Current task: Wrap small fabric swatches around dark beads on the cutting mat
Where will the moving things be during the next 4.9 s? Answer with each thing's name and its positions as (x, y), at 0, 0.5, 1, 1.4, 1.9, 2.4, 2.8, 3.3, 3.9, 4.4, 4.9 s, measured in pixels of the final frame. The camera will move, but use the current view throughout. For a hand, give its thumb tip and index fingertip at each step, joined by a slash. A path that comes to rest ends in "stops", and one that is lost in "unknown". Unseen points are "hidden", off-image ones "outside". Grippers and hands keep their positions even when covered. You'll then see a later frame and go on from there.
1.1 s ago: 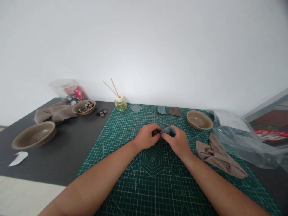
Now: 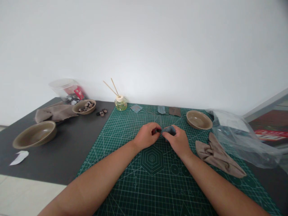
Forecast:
left hand: (158, 133)/(161, 131) (159, 134)/(161, 133) (159, 134)/(161, 132) (159, 134)/(162, 132) (158, 134)/(161, 133) (159, 134)/(162, 133) (158, 134)/(161, 131) (159, 133)/(161, 132) (158, 133)/(161, 131) (159, 131)/(162, 124) (160, 133)/(163, 129)

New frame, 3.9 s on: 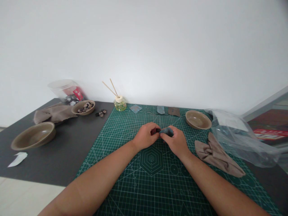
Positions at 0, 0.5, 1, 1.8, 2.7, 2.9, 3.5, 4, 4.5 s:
left hand: (158, 134)/(160, 132) (158, 131)/(161, 124) (159, 133)/(162, 129) stops

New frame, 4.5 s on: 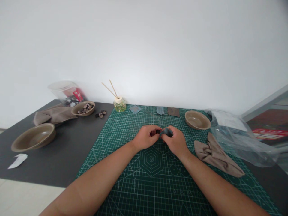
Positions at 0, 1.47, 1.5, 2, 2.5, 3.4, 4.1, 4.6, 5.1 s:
blue-gray square swatch: (167, 131) (141, 106) (141, 106) hidden hidden (149, 110) stops
blue-gray square swatch: (135, 109) (135, 109) (135, 109) (134, 109) (135, 109) (166, 128) (166, 144) stops
left hand: (157, 135)/(163, 131) (159, 139)/(162, 137) (159, 139)/(161, 138) (160, 139)/(162, 137) (160, 138)/(162, 137) (158, 132)/(161, 129) (159, 135)/(162, 130) (159, 135)/(163, 130) (160, 136)/(164, 133)
right hand: (163, 134)/(162, 135) (139, 107)/(143, 107) (138, 108)/(142, 107) (133, 114)/(139, 110) (134, 111)/(137, 109) (171, 130)/(175, 124) (162, 135)/(165, 134) (163, 134)/(165, 132) (163, 134)/(165, 131)

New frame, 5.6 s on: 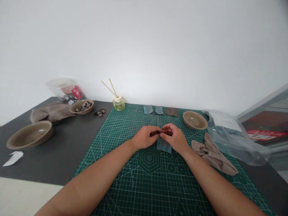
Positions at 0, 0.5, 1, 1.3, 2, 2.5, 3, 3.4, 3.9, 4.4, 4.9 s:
right hand: (160, 134)/(162, 130) (161, 133)/(162, 134) (160, 133)/(162, 135) (161, 133)/(162, 135) (163, 132)/(164, 135) (161, 134)/(165, 136) (162, 136)/(166, 138) stops

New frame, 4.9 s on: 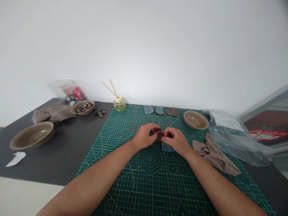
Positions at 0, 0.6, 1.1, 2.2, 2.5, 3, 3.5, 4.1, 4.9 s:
left hand: (156, 133)/(161, 129) (158, 137)/(161, 136) (159, 136)/(162, 135) (160, 135)/(161, 134) (161, 136)/(162, 135) (161, 137)/(161, 136) (161, 136)/(161, 136) (160, 135)/(161, 136) (160, 135)/(162, 134)
right hand: (162, 138)/(167, 139) (161, 137)/(166, 139) (162, 137)/(166, 139) (164, 135)/(169, 136) (164, 136)/(168, 135) (163, 136)/(169, 135) (164, 135)/(169, 135) stops

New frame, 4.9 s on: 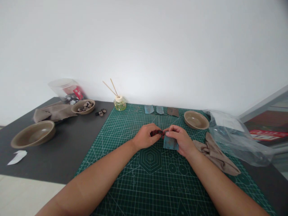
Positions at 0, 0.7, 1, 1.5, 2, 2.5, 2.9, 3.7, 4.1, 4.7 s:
right hand: (166, 134)/(171, 134) (166, 134)/(171, 135) (166, 134)/(171, 135) (166, 134)/(171, 135) (165, 135)/(170, 135) (165, 135)/(170, 135) (164, 135)/(168, 136) (161, 136)/(164, 138) stops

